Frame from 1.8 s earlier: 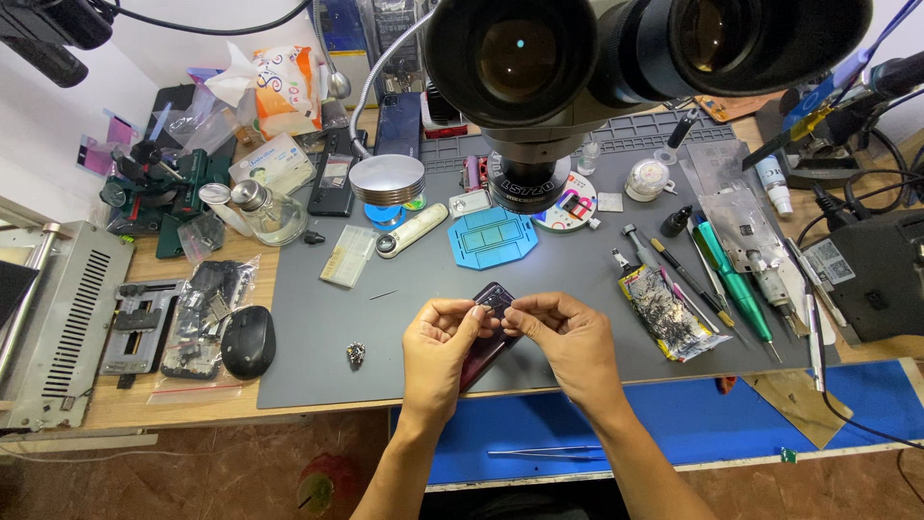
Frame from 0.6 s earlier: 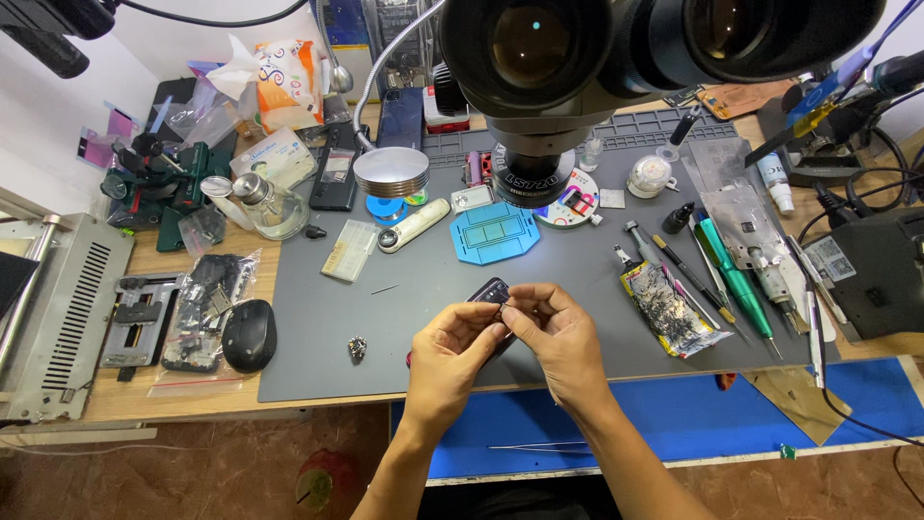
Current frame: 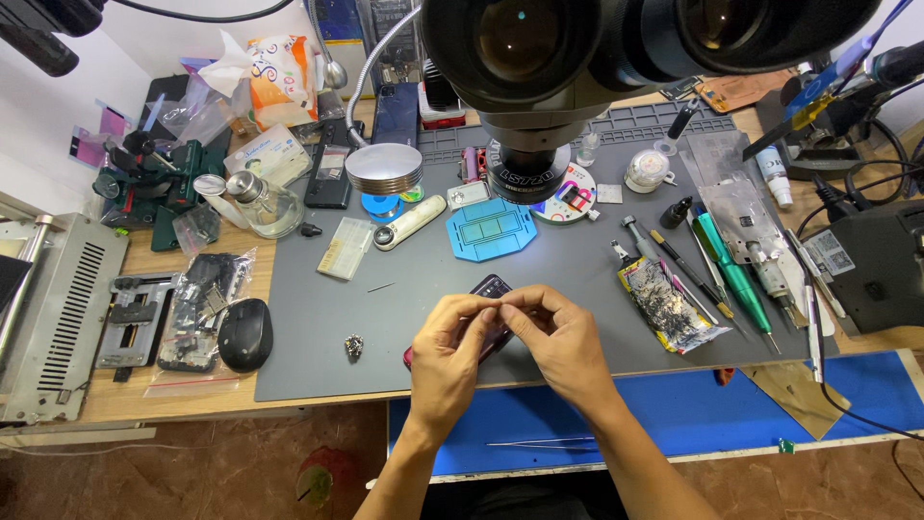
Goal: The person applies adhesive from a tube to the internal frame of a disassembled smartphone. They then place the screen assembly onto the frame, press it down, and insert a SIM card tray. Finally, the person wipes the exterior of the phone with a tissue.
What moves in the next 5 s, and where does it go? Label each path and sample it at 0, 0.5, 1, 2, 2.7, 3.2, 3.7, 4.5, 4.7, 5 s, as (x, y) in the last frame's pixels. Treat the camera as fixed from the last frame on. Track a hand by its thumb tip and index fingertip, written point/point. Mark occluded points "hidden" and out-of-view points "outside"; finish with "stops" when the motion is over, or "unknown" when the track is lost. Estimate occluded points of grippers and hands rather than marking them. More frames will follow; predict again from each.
dark red smartphone: (463, 328) (473, 329) (476, 338) (448, 389) (452, 425) (457, 443) (455, 445) (458, 412) (457, 403) (454, 394)
small SIM card tray: (500, 303) (549, 315) (579, 311) (481, 321) (459, 339) hidden hidden hidden hidden hidden
left hand: (493, 311)/(501, 303) (486, 347)/(443, 291) (500, 335)/(484, 291) (447, 344)/(450, 294) (460, 360)/(486, 325) (469, 377)/(495, 343) (465, 381)/(494, 343) (462, 351)/(475, 311) (458, 342)/(468, 305) (455, 342)/(457, 302)
right hand: (501, 309)/(499, 301) (554, 315)/(556, 313) (587, 309)/(579, 304) (489, 327)/(487, 321) (478, 354)/(463, 357) (476, 375)/(467, 375) (491, 388)/(448, 361) (491, 357)/(473, 344) (487, 349)/(474, 338) (487, 342)/(471, 334)

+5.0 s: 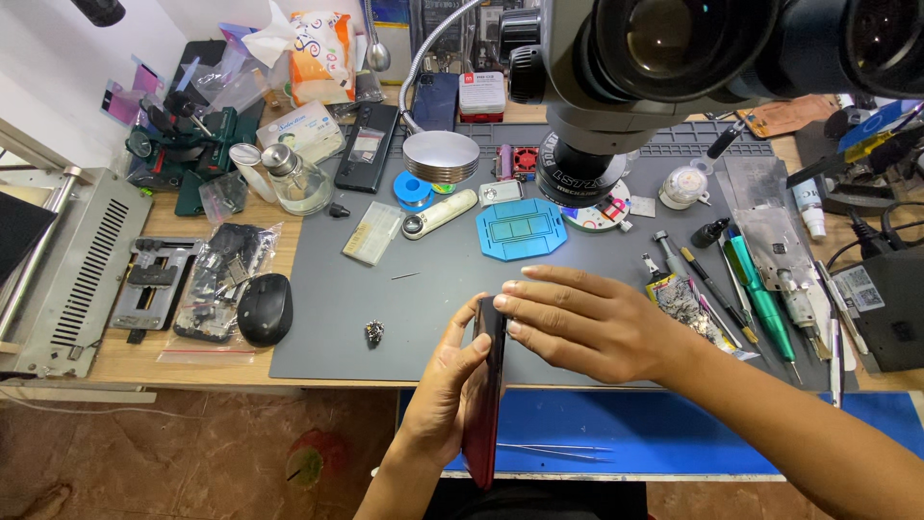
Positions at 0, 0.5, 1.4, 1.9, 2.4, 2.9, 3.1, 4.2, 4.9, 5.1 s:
dark red smartphone: (485, 390) (468, 342) (464, 337) (475, 308) (468, 326) (488, 321) (507, 331) (510, 319) (509, 329) (509, 329)
white tissue: (270, 38) (270, 38) (270, 38) (270, 38) (270, 38) (270, 38) (270, 38) (274, 40) (203, 66) (107, 58)
orange and white tissue pack: (322, 56) (322, 56) (322, 56) (322, 56) (322, 56) (322, 56) (322, 56) (322, 56) (245, 54) (232, 83)
left hand: (488, 339)/(487, 299) (479, 324)/(418, 275) (470, 313)/(413, 261) (414, 298)/(429, 257) (458, 351)/(489, 286) (506, 364)/(477, 288) (446, 355)/(429, 320) (255, 13)/(272, 23) (172, 108)/(170, 82) (70, 78)/(34, 23)
right hand: (531, 342)/(514, 332) (516, 303)/(515, 293) (517, 308)/(494, 293) (508, 331)/(498, 304) (500, 349)/(485, 332) (516, 377)/(506, 326) (540, 376)/(530, 332) (541, 331)/(541, 306) (575, 321)/(575, 308) (552, 347)/(551, 332)

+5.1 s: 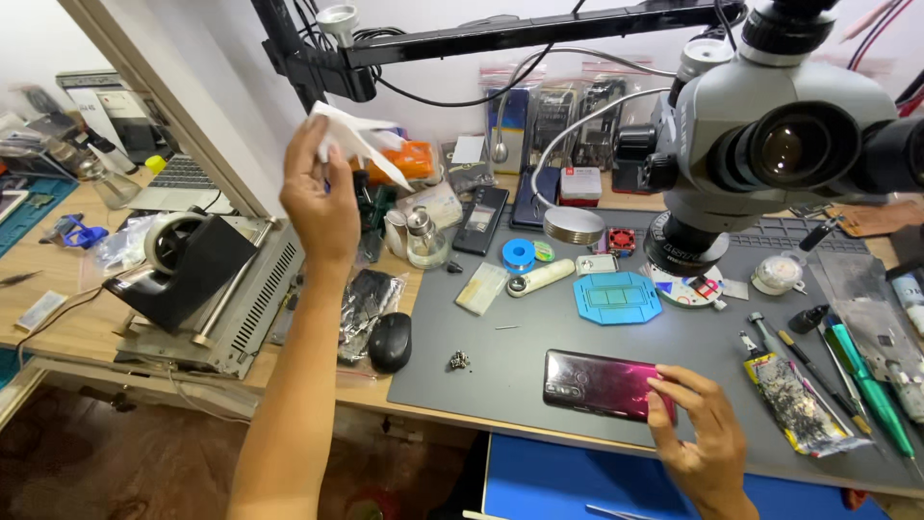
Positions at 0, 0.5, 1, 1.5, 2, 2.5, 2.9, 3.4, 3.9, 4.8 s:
white tissue: (358, 140) (460, 338) (396, 200) (401, 206) (455, 265) (630, 339) (610, 336) (573, 328) (654, 367) (564, 347)
left hand: (338, 151)/(329, 118) (454, 342)/(446, 330) (373, 352)/(371, 326) (359, 361)/(356, 336) (414, 369)/(414, 347) (493, 370)/(503, 352) (513, 388)/(527, 372) (517, 378)/(530, 363) (551, 370)/(564, 356) (506, 359)/(514, 336)
right hand: (652, 397)/(653, 382) (488, 361)/(459, 325) (423, 223)/(404, 209) (412, 234)/(403, 220) (495, 314)/(461, 283) (572, 405)/(617, 353) (562, 401)/(598, 349) (527, 395)/(555, 339) (606, 445)/(633, 378) (526, 421)/(542, 369)

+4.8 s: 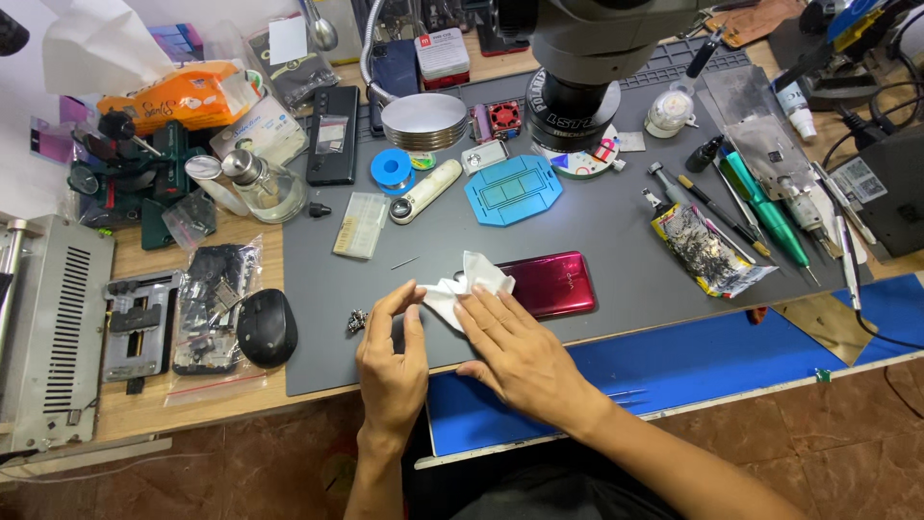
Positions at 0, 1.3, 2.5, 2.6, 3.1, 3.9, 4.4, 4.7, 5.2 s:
dark red smartphone: (525, 289) (527, 292) (534, 281) (533, 284) (520, 295) (514, 284) (484, 267) (457, 267) (487, 266)
white tissue: (465, 289) (507, 257) (556, 251) (568, 268) (592, 264) (506, 338) (509, 312) (519, 341) (476, 271)
left hand: (409, 314)/(411, 285) (451, 333)/(454, 309) (520, 300)/(503, 291) (524, 303)/(509, 277) (542, 302)/(526, 273) (521, 286)/(523, 241) (484, 256)/(494, 253) (453, 255)/(457, 246) (418, 281)/(516, 246)
right hand: (455, 368)/(455, 308) (482, 331)/(489, 269) (525, 312)/(534, 264) (554, 326)/(551, 282) (605, 307)/(584, 278) (548, 384)/(520, 372) (549, 361)/(519, 346) (585, 362)/(558, 349) (492, 394)/(469, 295)

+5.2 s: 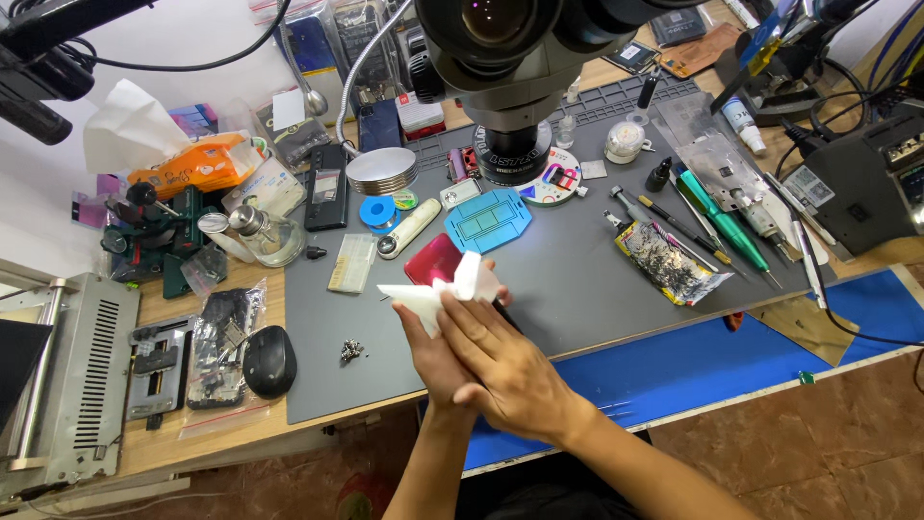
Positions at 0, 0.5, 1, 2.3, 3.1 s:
dark red smartphone: (459, 290) (452, 298) (457, 355) (434, 336) (418, 346)
white tissue: (440, 293) (418, 284) (429, 266) (380, 387) (411, 297)
left hand: (393, 306)/(481, 270) (379, 319)/(474, 275) (449, 327)/(491, 320) (382, 296)/(420, 258) (380, 311)/(405, 263)
right hand: (458, 402)/(439, 316) (429, 411)/(414, 308) (501, 301)/(450, 280) (444, 500)/(388, 403) (445, 414)/(412, 331)

